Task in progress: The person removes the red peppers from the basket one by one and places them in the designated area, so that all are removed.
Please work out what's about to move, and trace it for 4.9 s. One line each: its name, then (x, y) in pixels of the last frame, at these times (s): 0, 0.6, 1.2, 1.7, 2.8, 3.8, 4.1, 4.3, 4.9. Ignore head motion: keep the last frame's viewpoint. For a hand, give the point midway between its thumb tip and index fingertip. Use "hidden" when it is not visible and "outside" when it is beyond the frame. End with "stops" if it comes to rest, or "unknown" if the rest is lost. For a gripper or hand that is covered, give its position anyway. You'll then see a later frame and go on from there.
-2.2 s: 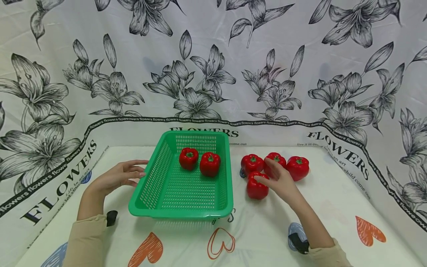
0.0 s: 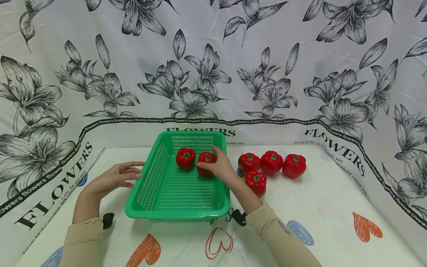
red bell pepper: (207, 164) (207, 164) (205, 164) (203, 164) (199, 166) (193, 169) (200, 168) (203, 167) (224, 162)
right hand: (200, 153) (197, 154) (198, 156) (196, 159) (195, 163) (191, 165) (198, 164) (202, 164) (226, 160)

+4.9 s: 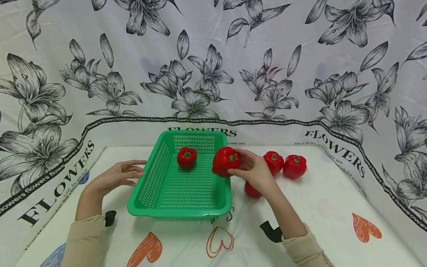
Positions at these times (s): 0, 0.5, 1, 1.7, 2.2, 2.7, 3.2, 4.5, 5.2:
red bell pepper: (226, 162) (247, 159) (265, 162) (282, 168) (282, 176) (282, 182) (281, 182) (277, 182) (277, 182)
right hand: (228, 160) (252, 157) (268, 159) (285, 167) (284, 174) (283, 180) (281, 179) (276, 166) (256, 158)

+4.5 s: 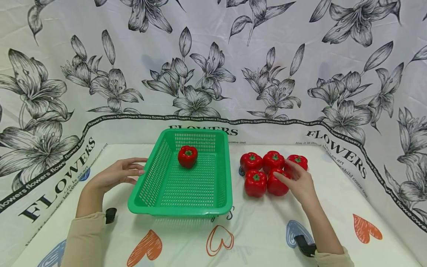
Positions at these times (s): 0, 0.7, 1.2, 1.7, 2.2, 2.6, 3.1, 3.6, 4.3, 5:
right hand: (277, 165) (257, 158) (237, 156) (220, 154) (207, 153) (203, 149) (196, 135) (189, 124) (182, 134) (183, 147)

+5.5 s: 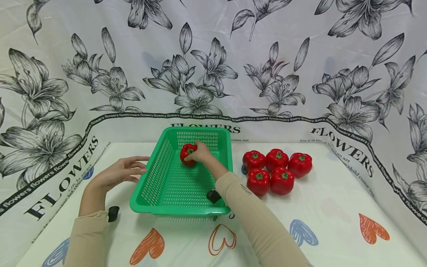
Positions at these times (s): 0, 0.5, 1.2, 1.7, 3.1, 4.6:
red bell pepper: (189, 155) (188, 155) (187, 156) (182, 152) (228, 149) (312, 171)
right hand: (185, 150) (185, 152) (184, 152) (178, 147) (228, 144) (315, 166)

